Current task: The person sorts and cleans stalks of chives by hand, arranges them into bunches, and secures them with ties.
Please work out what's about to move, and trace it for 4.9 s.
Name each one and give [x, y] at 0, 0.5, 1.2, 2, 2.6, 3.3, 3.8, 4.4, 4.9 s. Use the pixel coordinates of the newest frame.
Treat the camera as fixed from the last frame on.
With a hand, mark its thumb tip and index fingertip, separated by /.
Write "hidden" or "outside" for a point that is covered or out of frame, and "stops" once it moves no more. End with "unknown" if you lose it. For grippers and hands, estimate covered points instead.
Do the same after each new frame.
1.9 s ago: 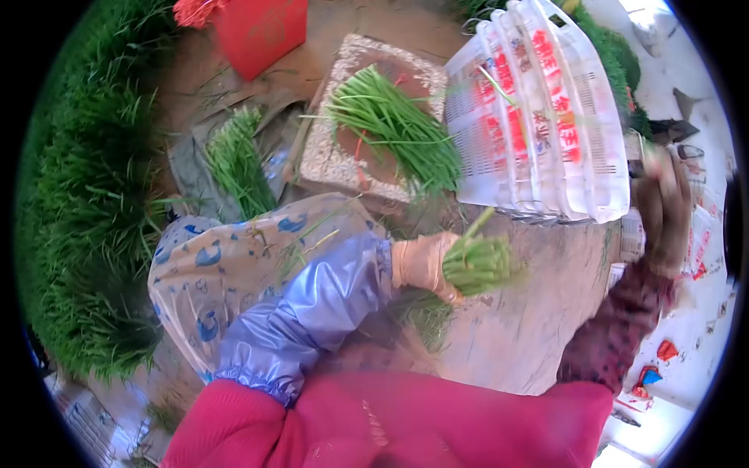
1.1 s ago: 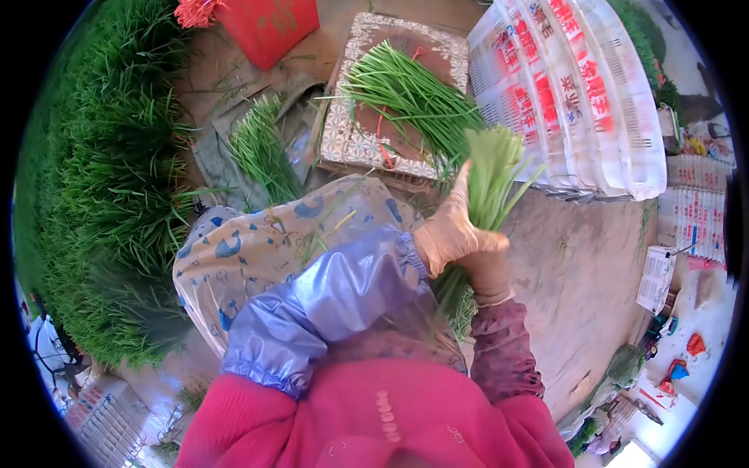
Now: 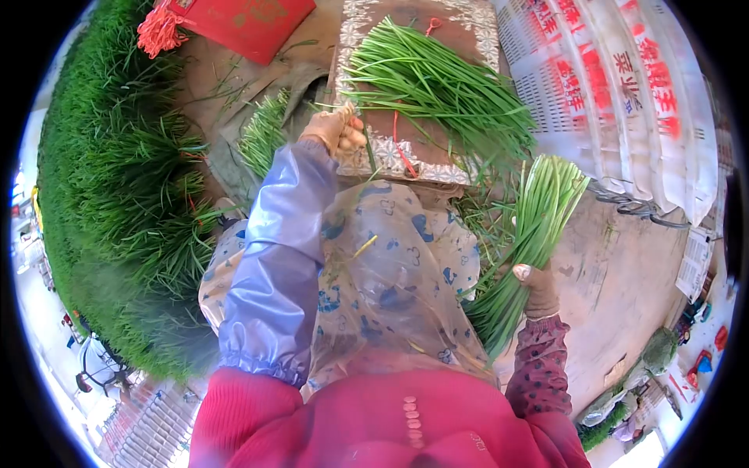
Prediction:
bunch of green chives: [529, 246] [532, 239] [457, 176] [420, 170] [420, 127] [410, 133] [416, 124] [418, 129] [419, 130]
left hand: [350, 103]/[361, 122] [402, 86]/[394, 107] [473, 206]/[471, 141] [424, 118]/[433, 92] [419, 67]/[426, 50] [399, 68]/[416, 46] [417, 67]/[431, 57] stops
right hand: [518, 268]/[513, 246] [519, 263]/[520, 243] [447, 217]/[455, 163] [477, 98]/[477, 89] [479, 106]/[484, 103] [524, 236]/[520, 227] [474, 132]/[477, 131] [506, 109]/[502, 94] [541, 103]/[537, 100]

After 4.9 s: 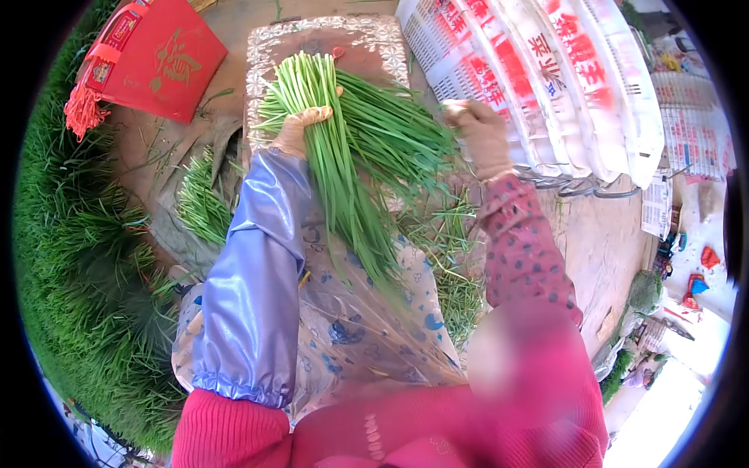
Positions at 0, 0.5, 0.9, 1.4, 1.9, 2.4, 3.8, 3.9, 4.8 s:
bunch of green chives: [336, 170] [372, 171] [363, 245] [365, 277] [425, 185] [324, 115] [313, 111] [311, 112] [298, 127]
left hand: [324, 110]/[336, 90] [361, 165]/[378, 136] [367, 232]/[384, 205] [366, 271]/[368, 193] [466, 199]/[451, 138] [209, 234]/[203, 241] [203, 174]/[182, 200] [202, 180]/[182, 203] [184, 232]/[176, 231]
right hand: [454, 112]/[450, 110] [404, 35]/[389, 40] [296, 107]/[288, 100] [400, 233]/[418, 152] [409, 196]/[429, 124] [316, 120]/[320, 67] [315, 115]/[316, 77] [313, 115]/[314, 78] [302, 131]/[298, 67]

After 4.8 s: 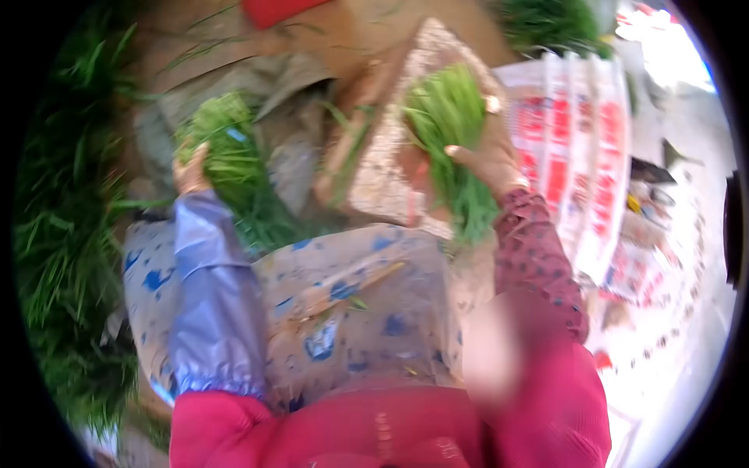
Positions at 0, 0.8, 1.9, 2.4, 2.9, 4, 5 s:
bunch of green chives: [456, 140] [559, 262] stops
bunch of green chives: [228, 164] [225, 172] [246, 146] [242, 160] [223, 199] [446, 350] [649, 270]
left hand: [205, 144]/[191, 136] [208, 144]/[176, 136] [212, 135]/[192, 108] [255, 121]/[269, 109] [264, 137]/[272, 125] [464, 389]/[492, 300] [547, 338]/[568, 307]
right hand: [459, 147]/[495, 103] [207, 179]/[210, 124] [226, 137]/[236, 119] [228, 154]/[234, 140] [212, 207]/[209, 191] [534, 326]/[556, 310] [598, 370]/[628, 313]

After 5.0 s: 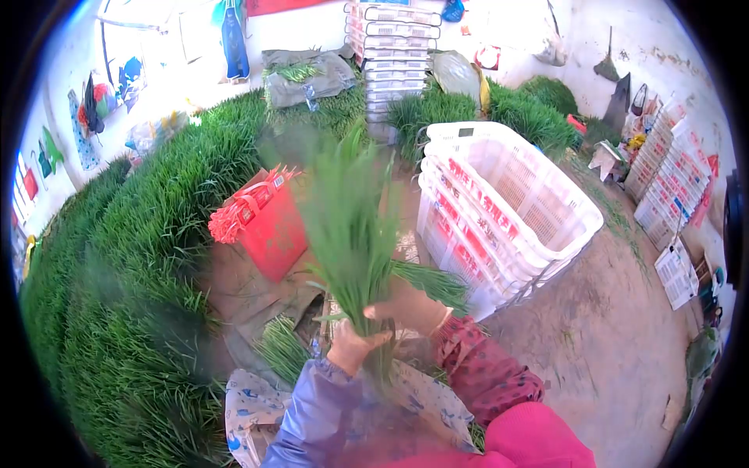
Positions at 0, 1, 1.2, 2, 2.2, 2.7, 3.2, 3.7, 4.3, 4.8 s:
bunch of green chives: [357, 257] [364, 263] [370, 290] [364, 376] [379, 360] [399, 404] [402, 419] [394, 415] [383, 401] [373, 419]
left hand: [387, 332]/[379, 309] [360, 317]/[334, 287] [398, 371]/[396, 350] [364, 361]/[386, 348] [364, 386]/[397, 380] [367, 440]/[381, 437] [377, 450]/[386, 440] [377, 453]/[385, 440] [355, 428]/[366, 385] [353, 429]/[360, 397]
right hand: [368, 314]/[360, 281] [355, 277]/[354, 257] [366, 285]/[371, 275] [421, 384]/[394, 385] [437, 371]/[380, 385] [476, 331]/[443, 318] [492, 324]/[485, 324] [523, 362]/[529, 358] [432, 366]/[426, 345] [379, 371]/[369, 363]

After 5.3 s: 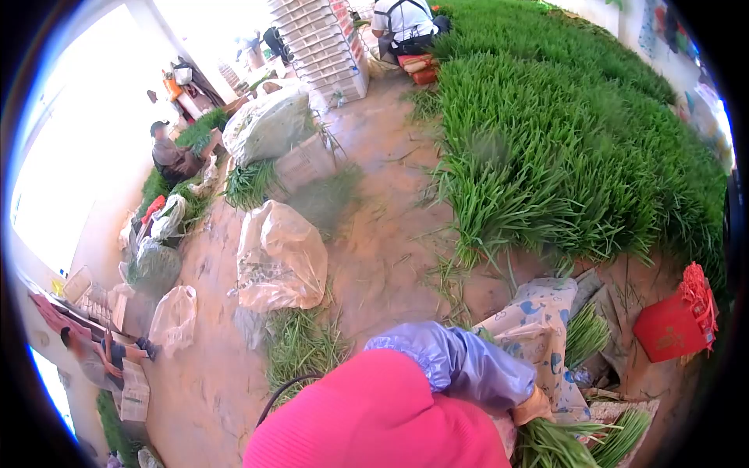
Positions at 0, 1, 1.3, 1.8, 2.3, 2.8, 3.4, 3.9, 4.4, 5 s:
bunch of green chives: [544, 439] [550, 446] outside [549, 432] [541, 426] [546, 443] [533, 440] [539, 446] [539, 443] [529, 426]
left hand: [519, 422]/[556, 424] [526, 425]/[556, 428] [506, 463]/[526, 464] [503, 428]/[522, 426] [492, 421]/[524, 421] [505, 445]/[524, 446] [492, 430]/[515, 431] [500, 440]/[525, 436] [500, 438]/[521, 437] [486, 413]/[513, 414]
right hand: [565, 374]/[569, 363] [584, 396]/[583, 387] outside outside outside outside/[591, 463] outside outside [565, 463]/[569, 457] outside

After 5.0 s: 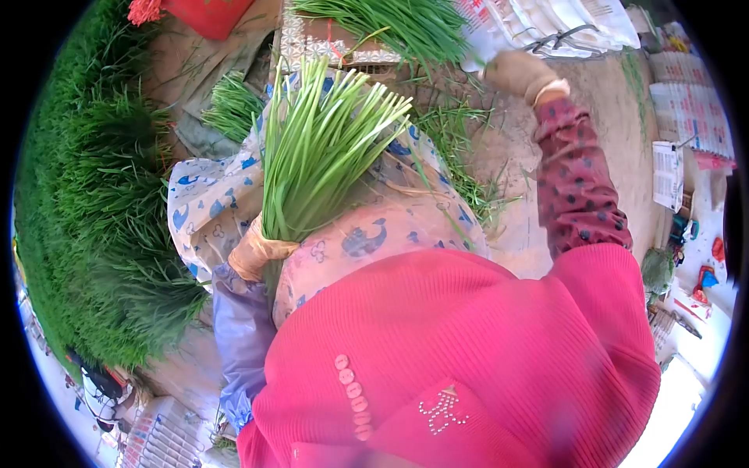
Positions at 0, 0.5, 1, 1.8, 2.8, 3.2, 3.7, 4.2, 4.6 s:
bunch of green chives: [310, 170] [301, 170] [240, 142] [302, 186] [330, 185] [330, 169] [319, 164] [333, 167] [345, 174]
left hand: [300, 250]/[297, 205] [296, 253]/[290, 203] [261, 248]/[250, 210] [202, 218]/[184, 147] [328, 221]/[302, 184] [324, 219]/[312, 188] [328, 218]/[304, 181] [331, 226]/[306, 186] [334, 230]/[312, 182]
right hand: [473, 78]/[488, 72] [433, 94]/[430, 88] [322, 117]/[307, 136] [320, 69]/[269, 106] [309, 99]/[299, 107] [540, 40]/[541, 52] [368, 139]/[366, 68] [419, 105]/[409, 93] [387, 91]/[386, 69]

